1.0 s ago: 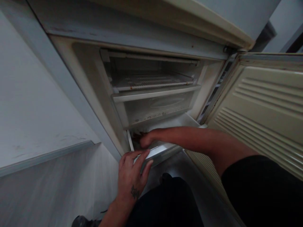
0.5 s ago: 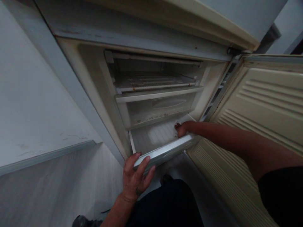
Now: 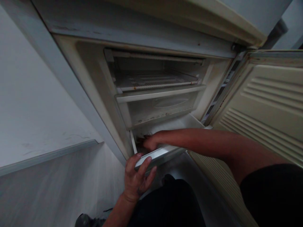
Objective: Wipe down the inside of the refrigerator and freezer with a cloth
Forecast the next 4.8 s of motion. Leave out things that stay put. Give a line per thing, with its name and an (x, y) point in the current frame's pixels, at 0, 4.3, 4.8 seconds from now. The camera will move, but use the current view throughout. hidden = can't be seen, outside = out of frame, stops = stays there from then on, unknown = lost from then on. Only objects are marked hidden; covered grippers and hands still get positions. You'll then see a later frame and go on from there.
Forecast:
small cleaning cloth: (141, 141) hidden (179, 136)

